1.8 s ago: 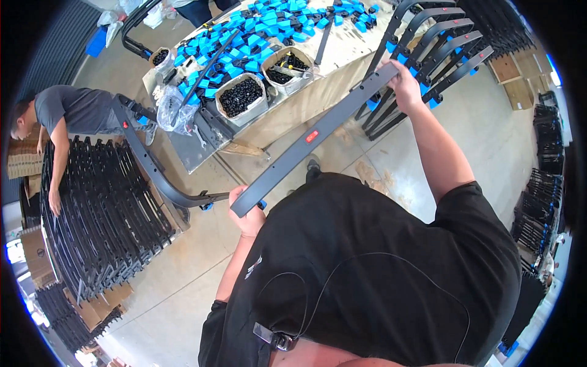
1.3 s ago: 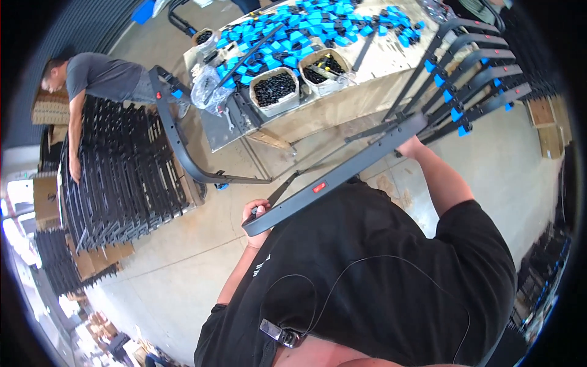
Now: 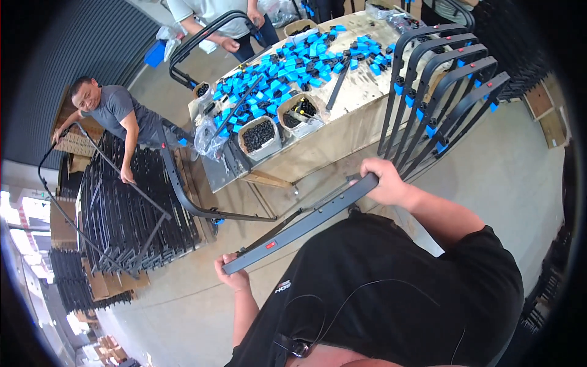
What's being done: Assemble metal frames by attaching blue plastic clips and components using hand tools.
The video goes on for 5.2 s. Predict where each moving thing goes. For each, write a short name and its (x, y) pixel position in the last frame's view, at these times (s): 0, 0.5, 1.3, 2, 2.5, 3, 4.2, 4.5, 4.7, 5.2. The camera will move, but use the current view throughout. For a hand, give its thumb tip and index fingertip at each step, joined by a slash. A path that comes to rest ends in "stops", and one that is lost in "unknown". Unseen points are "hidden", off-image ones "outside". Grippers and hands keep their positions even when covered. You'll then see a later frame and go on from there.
black U-shaped metal frame with blue clips: (303, 225) (330, 230) (514, 126) (488, 104) (498, 117) (497, 109) (476, 129) stops
black U-shaped metal frame with blue clips: (172, 171) (172, 171) (172, 171) (172, 171) (172, 171) (172, 171) (156, 188) (189, 217) (238, 237) (256, 234)
left hand: (226, 256)/(228, 257) (242, 241)/(239, 249) (482, 154)/(477, 151) (462, 133)/(455, 129) (470, 152)/(457, 145) (442, 156)/(432, 143) (183, 210)/(184, 212) (254, 235)/(257, 239) (321, 227)/(322, 231) (339, 217)/(321, 213)
right hand: (354, 187)/(370, 180) (402, 205)/(416, 208) (526, 107)/(527, 102) (505, 95)/(493, 95) (514, 100)/(505, 100) (504, 103)/(498, 103) (381, 210)/(383, 207) (406, 218)/(410, 214) (376, 205)/(378, 202) (331, 202)/(320, 189)

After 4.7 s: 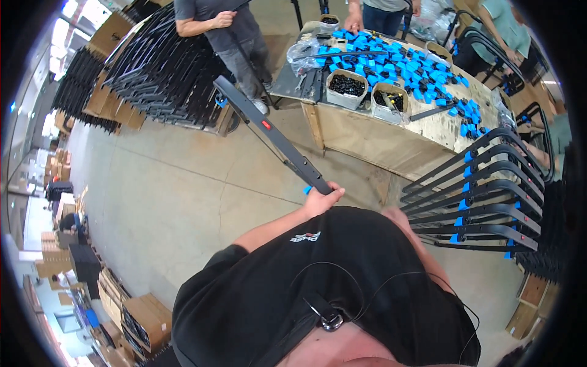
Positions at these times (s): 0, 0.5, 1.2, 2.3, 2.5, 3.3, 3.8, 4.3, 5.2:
black U-shaped metal frame with blue clips: (273, 134) (299, 141) (329, 162) (376, 78) (375, 73) (374, 71) (371, 68) stops
metal ratchet wrench: (388, 102) (388, 102) (388, 102) (388, 102) (388, 102) (388, 103) (374, 109) (344, 106) (337, 131)
yellow and black T-handle hex key: (393, 99) (393, 99) (393, 99) (393, 99) (393, 99) (385, 99) (379, 100) (311, 91) (290, 96)
left hand: (340, 186)/(337, 191) (369, 187)/(359, 172) (231, 154)/(235, 162) (305, 48)/(307, 55) (304, 44)/(307, 50) (302, 45)/(306, 52) (303, 66)/(301, 62) (308, 93)/(308, 86) (294, 90)/(292, 91)
right hand: (383, 216)/(384, 216) (366, 175)/(368, 159) (406, 156)/(411, 164) (436, 108)/(438, 104) (434, 100)/(438, 98) (391, 112)/(395, 110) (373, 122)/(382, 122) (340, 116)/(343, 111) (330, 138)/(333, 138)

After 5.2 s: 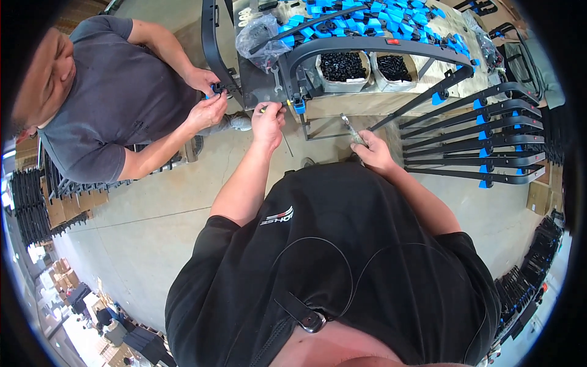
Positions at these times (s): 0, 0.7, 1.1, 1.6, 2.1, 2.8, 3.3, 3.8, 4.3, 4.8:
metal ratchet wrench: (355, 133) (356, 141) (315, 110) (302, 128) (303, 134) (302, 133) (310, 105) (299, 134) (301, 129) (306, 132)
right hand: (353, 146)/(353, 142) (356, 151)/(357, 148) (317, 121)/(318, 116) (299, 110)/(299, 114) (298, 120)/(300, 124) (295, 123)/(298, 127) (305, 124)/(309, 122) (301, 124)/(304, 128) (294, 123)/(294, 129) (302, 130)/(307, 130)

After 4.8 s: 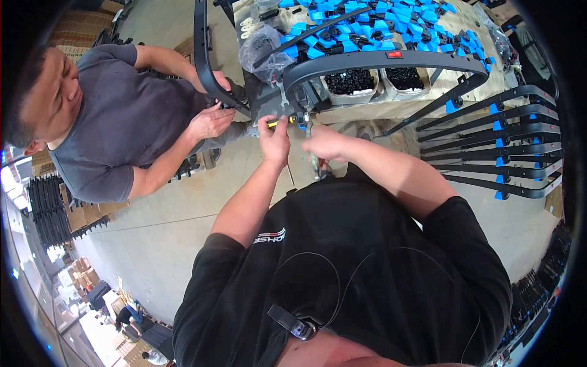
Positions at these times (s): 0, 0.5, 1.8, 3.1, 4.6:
metal ratchet wrench: (313, 150) (316, 151) (315, 128) (350, 126) (452, 62)
yellow and black T-handle hex key: (280, 125) (280, 129) (275, 128) (276, 129) (448, 37)
left hand: (284, 118)/(277, 119) (292, 135)/(274, 129) (293, 134)/(292, 143) (285, 127)/(284, 133) (313, 126)/(295, 109)
right hand: (309, 148)/(314, 147) (306, 145)/(312, 151) (313, 138)/(317, 126) (340, 127)/(342, 127) (438, 50)/(438, 53)

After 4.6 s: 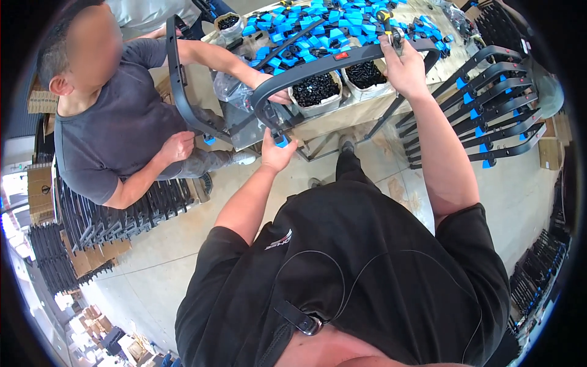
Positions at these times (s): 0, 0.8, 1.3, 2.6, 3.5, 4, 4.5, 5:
metal ratchet wrench: (396, 44) (440, 117) (412, 105) (396, 109) (414, 104) (398, 105) (426, 112) (419, 102)
yellow and black T-handle hex key: (386, 23) (432, 103) (407, 90) (421, 84) (416, 83) (419, 90) (422, 89) (424, 85)
left hand: (287, 140)/(268, 128) (294, 187)/(285, 188) (426, 112)/(415, 107) (400, 95)/(390, 94) (419, 89)/(414, 91) (408, 112)/(400, 112) (423, 97)/(422, 101) (425, 98)/(425, 103)
right hand: (379, 37)/(382, 40) (431, 115)/(429, 115) (415, 119)/(414, 110) (426, 75)/(420, 81) (422, 75)/(414, 81) (418, 76)/(416, 89) (422, 76)/(416, 86) (418, 79)/(417, 86)

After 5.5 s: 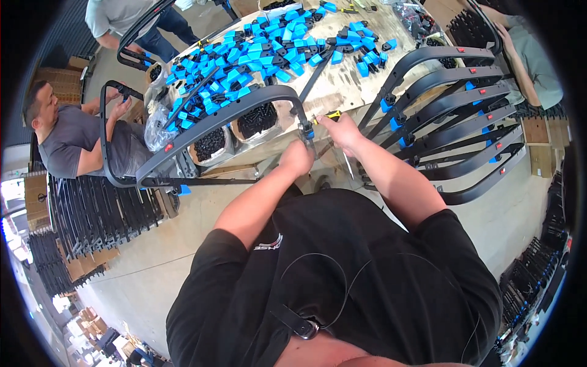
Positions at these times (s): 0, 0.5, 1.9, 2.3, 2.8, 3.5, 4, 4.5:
black U-shaped metal frame with blue clips: (211, 121) (211, 121) (211, 121) (211, 121) (211, 121) (211, 121) (223, 121) (223, 126)
metal ratchet wrench: (305, 139) (303, 146) (307, 146) (269, 155) (203, 158) stops
yellow and black T-handle hex key: (331, 119) (331, 120) (329, 122) (330, 119) (319, 154) (216, 149) stops
left hand: (322, 152)/(320, 156) (317, 142)/(315, 147) (313, 151)/(304, 148) (279, 153)/(275, 153) (211, 162)/(198, 158) (148, 183)/(142, 180) (157, 146)/(158, 151) (157, 147)/(157, 150)
right hand: (317, 120)/(323, 129) (320, 120)/(325, 129) (326, 158)/(335, 150) (333, 135)/(331, 133) (327, 160)/(326, 163) (282, 159)/(294, 154) (312, 128)/(325, 126) (308, 134)/(319, 135)

